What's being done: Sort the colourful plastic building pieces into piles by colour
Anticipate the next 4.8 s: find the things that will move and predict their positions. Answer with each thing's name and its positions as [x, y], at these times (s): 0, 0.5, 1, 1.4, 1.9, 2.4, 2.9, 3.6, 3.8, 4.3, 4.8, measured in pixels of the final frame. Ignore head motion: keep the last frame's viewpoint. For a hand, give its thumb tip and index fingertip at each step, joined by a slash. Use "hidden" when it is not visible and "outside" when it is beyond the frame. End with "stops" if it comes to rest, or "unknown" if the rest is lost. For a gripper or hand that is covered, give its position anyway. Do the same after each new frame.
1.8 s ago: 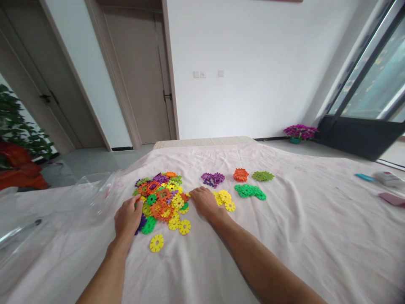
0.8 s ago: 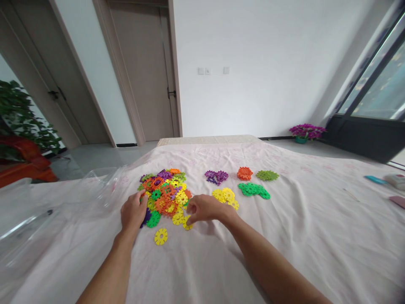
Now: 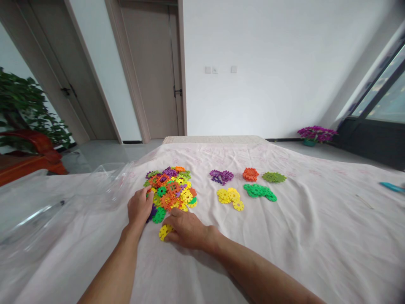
yellow snowflake disc: [168, 229] [201, 201] hidden hidden hidden hidden hidden hidden hidden hidden hidden
yellow snowflake disc: [165, 233] [201, 202] hidden hidden hidden hidden hidden hidden hidden hidden hidden
orange snowflake piece: hidden hidden [176, 202] [177, 201] [220, 171] [248, 170] hidden hidden hidden hidden hidden
yellow snowflake disc: hidden hidden hidden hidden [187, 196] [187, 196] [187, 196] [190, 193] [199, 188] [226, 195] hidden
right hand: [164, 242]/[165, 230] [203, 205]/[200, 202] [194, 197]/[194, 192] [176, 210]/[179, 200] [223, 172]/[223, 170] [253, 173]/[256, 167] [200, 186]/[198, 184] [191, 193]/[191, 191] [201, 188]/[198, 187] [227, 185]/[225, 187] [191, 197]/[184, 190]

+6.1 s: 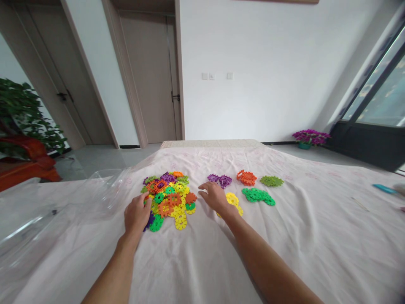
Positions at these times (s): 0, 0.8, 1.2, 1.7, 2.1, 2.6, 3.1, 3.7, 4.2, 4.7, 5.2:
solid orange toothed piece: [190, 198] [213, 181] [243, 175] [236, 174] stops
green snowflake disc: [190, 206] [190, 206] [190, 206] [190, 206] [190, 206] [189, 204] [229, 184] [247, 192] [247, 192] hidden hidden
yellow snowflake disc: [191, 210] [191, 210] [191, 210] [191, 210] [191, 210] [191, 210] [191, 210] [191, 210] [190, 209] [208, 201] hidden
right hand: [202, 192]/[200, 189] [213, 185]/[215, 178] [241, 177]/[246, 171] [242, 183]/[237, 178] [222, 183]/[217, 180] [190, 210]/[191, 203] [231, 180]/[228, 182] [239, 181]/[236, 182] [191, 211]/[191, 204] [208, 197]/[206, 196] [203, 202]/[203, 202]

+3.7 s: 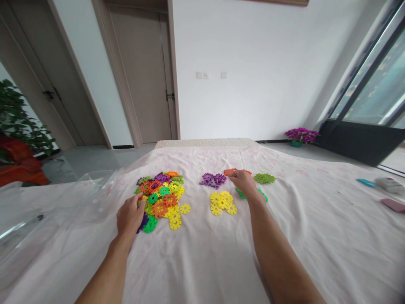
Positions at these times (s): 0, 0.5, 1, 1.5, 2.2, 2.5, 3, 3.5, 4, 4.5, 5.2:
yellow snowflake disc: [185, 209] [184, 209] [202, 199] hidden hidden hidden hidden hidden hidden hidden hidden
yellow snowflake discs: [175, 222] [175, 222] [175, 222] [175, 222] [174, 220] [172, 216] [179, 202] [213, 200] hidden hidden hidden
orange snowflake piece: hidden [170, 200] [170, 200] [170, 200] [170, 200] [170, 200] [170, 200] [170, 200] [174, 200] [189, 186] [230, 172]
right hand: [233, 179]/[230, 180] [185, 211]/[186, 203] [203, 196]/[201, 195] [197, 201]/[198, 201] [175, 230]/[174, 216] [175, 222]/[177, 220] [184, 200]/[184, 205] [217, 188]/[219, 193] [179, 208]/[175, 203] [195, 185]/[193, 189] [235, 175]/[233, 170]

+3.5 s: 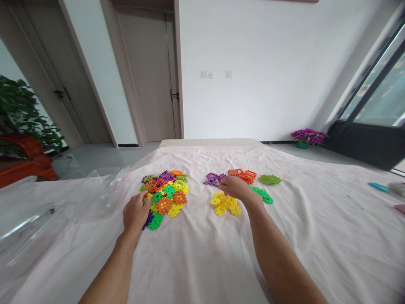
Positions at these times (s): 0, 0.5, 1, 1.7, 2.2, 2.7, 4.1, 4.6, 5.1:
orange snowflake piece: [179, 198] [179, 199] [194, 185] [235, 173] hidden hidden hidden hidden hidden
yellow snowflake discs: hidden hidden [181, 207] [181, 207] [179, 206] [179, 208] [196, 198] [210, 201] hidden
right hand: [222, 188]/[224, 193] [183, 207]/[179, 202] [200, 184]/[198, 188] [240, 176]/[238, 171] [181, 214]/[183, 204] [182, 209]/[182, 205] [197, 199]/[194, 196] [207, 193]/[203, 190] [165, 233]/[171, 219]

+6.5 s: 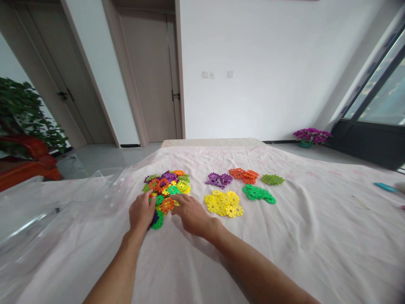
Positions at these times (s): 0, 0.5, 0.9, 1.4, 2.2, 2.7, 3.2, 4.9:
orange snowflake piece: [168, 204] [176, 203] [224, 176] hidden hidden hidden hidden hidden
dark purple toothed disc: [154, 218] [154, 218] [154, 218] [154, 218] [154, 218] [179, 218] [215, 177] [214, 177]
orange snowflake piece: hidden hidden hidden hidden [172, 203] [172, 203] [172, 203] [239, 172]
left hand: [153, 196]/[152, 191] [154, 196]/[152, 191] [154, 196]/[152, 190] [154, 196]/[152, 191] [159, 192]/[155, 183] [152, 197]/[150, 191] [155, 198]/[152, 191] [163, 196]/[161, 189]
right hand: [181, 215]/[172, 214] [181, 202]/[176, 204] [229, 176]/[229, 171] [231, 176]/[227, 171] [182, 207]/[181, 203] [180, 220]/[181, 209] [221, 179]/[219, 174] [217, 178]/[216, 175]

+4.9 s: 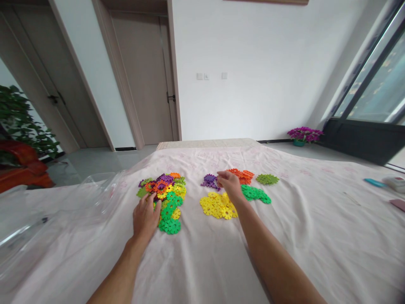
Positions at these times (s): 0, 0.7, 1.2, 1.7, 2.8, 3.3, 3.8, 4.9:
green snowflake disc: [170, 207] [171, 207] [186, 197] [246, 184] [245, 190] hidden hidden hidden
lime green snowflake piece: hidden hidden [170, 206] [170, 206] [171, 206] [233, 174] [257, 178] [256, 178]
left hand: [158, 200]/[155, 193] [148, 200]/[149, 194] stops
right hand: [212, 180]/[211, 177] [170, 214]/[176, 202] [189, 197]/[188, 197] [247, 185]/[245, 185] [178, 207]/[180, 210] [240, 172]/[236, 180] [257, 175]/[258, 171] [174, 231]/[173, 223]

